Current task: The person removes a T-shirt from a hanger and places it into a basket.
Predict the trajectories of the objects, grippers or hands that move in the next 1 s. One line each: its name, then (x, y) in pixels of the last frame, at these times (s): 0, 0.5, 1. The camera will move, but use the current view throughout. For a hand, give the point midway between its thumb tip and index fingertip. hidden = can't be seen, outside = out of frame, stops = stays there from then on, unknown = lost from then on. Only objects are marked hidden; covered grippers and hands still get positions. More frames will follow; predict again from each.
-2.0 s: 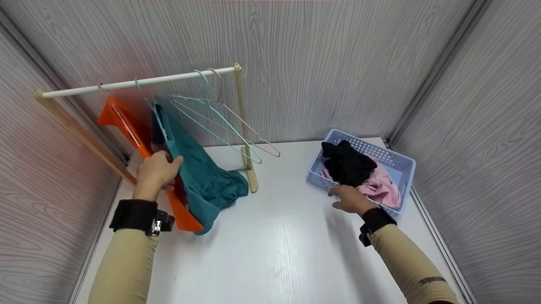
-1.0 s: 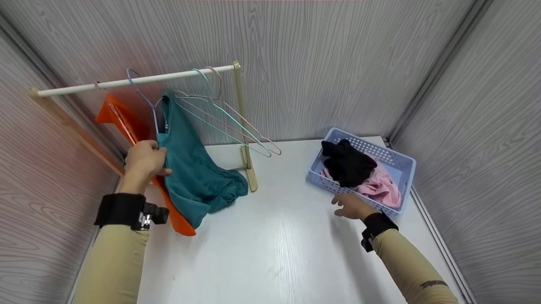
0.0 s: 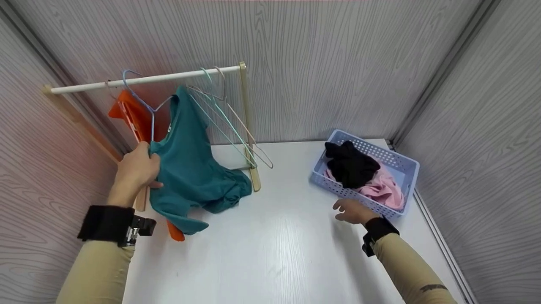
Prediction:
teal T-shirt: (188, 169) (188, 189) (201, 195)
blue wire hanger: (155, 115) (177, 143) (208, 165)
left hand: (152, 148) (156, 170) (173, 180)

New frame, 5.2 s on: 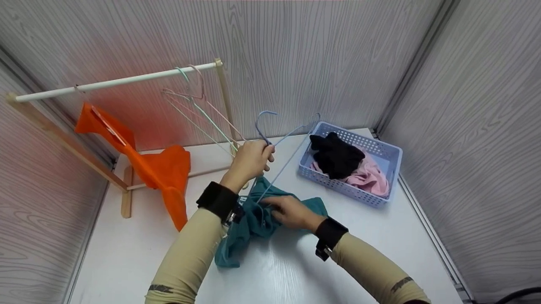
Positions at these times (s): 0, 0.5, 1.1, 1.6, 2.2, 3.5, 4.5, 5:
teal T-shirt: (257, 220) (254, 223) (258, 236) stops
blue wire hanger: (273, 160) (271, 160) (264, 164) (226, 187) (190, 180) (165, 134) (179, 129) (179, 129)
left hand: (270, 147) (267, 147) (260, 151) (220, 178) (187, 157) (159, 102) (161, 134) (188, 180)
right hand: (262, 202) (258, 228) (268, 222) (296, 213) (299, 211) (303, 216) (281, 212) (260, 228)

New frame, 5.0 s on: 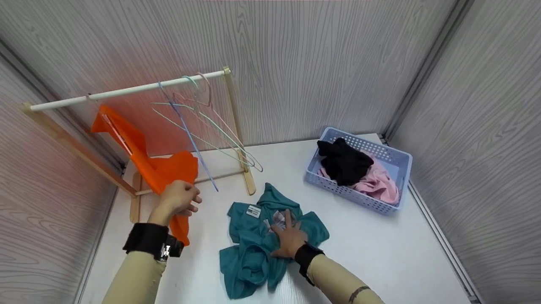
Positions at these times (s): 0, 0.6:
teal T-shirt: (264, 241) (281, 251)
left hand: (195, 187) (221, 202)
right hand: (267, 235) (292, 236)

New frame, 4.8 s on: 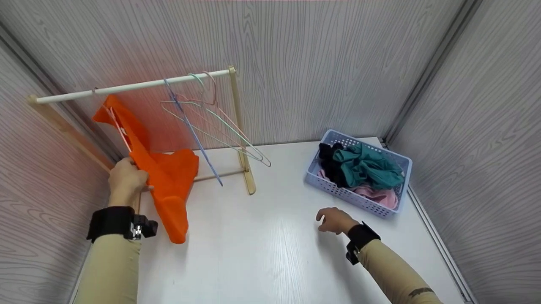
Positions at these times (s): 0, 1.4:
orange T-shirt: (162, 172) (146, 173)
left hand: (142, 165) (101, 163)

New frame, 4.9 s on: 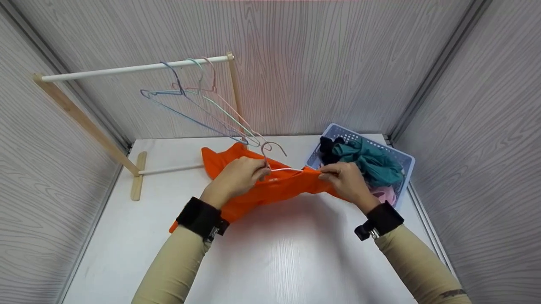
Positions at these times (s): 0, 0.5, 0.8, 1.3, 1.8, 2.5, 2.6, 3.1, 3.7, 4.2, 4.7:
orange T-shirt: (264, 187) (261, 186) (260, 186) (260, 184) (257, 189) (253, 200) (252, 202) (254, 204) (255, 215) (251, 220) (249, 217)
pink wire hanger: (271, 171) (252, 169) (247, 170) (245, 167) (242, 169) (267, 172) (269, 170) (272, 161) (273, 164) (260, 171) (223, 184)
left hand: (265, 170) (241, 170) (235, 170) (234, 167) (230, 171) (260, 165) (263, 162) (268, 150) (272, 151) (258, 159) (215, 173)
right hand: (316, 169) (333, 171) (334, 173) (327, 174) (329, 177) (290, 187) (285, 190) (266, 212) (251, 240) (268, 231) (283, 223)

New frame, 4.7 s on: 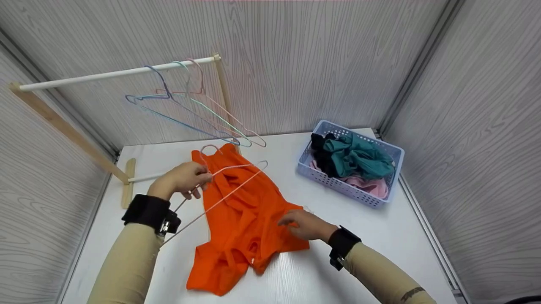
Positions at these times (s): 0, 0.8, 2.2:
pink wire hanger: (216, 187) (147, 180) hidden
left hand: (208, 176) (139, 151) unknown

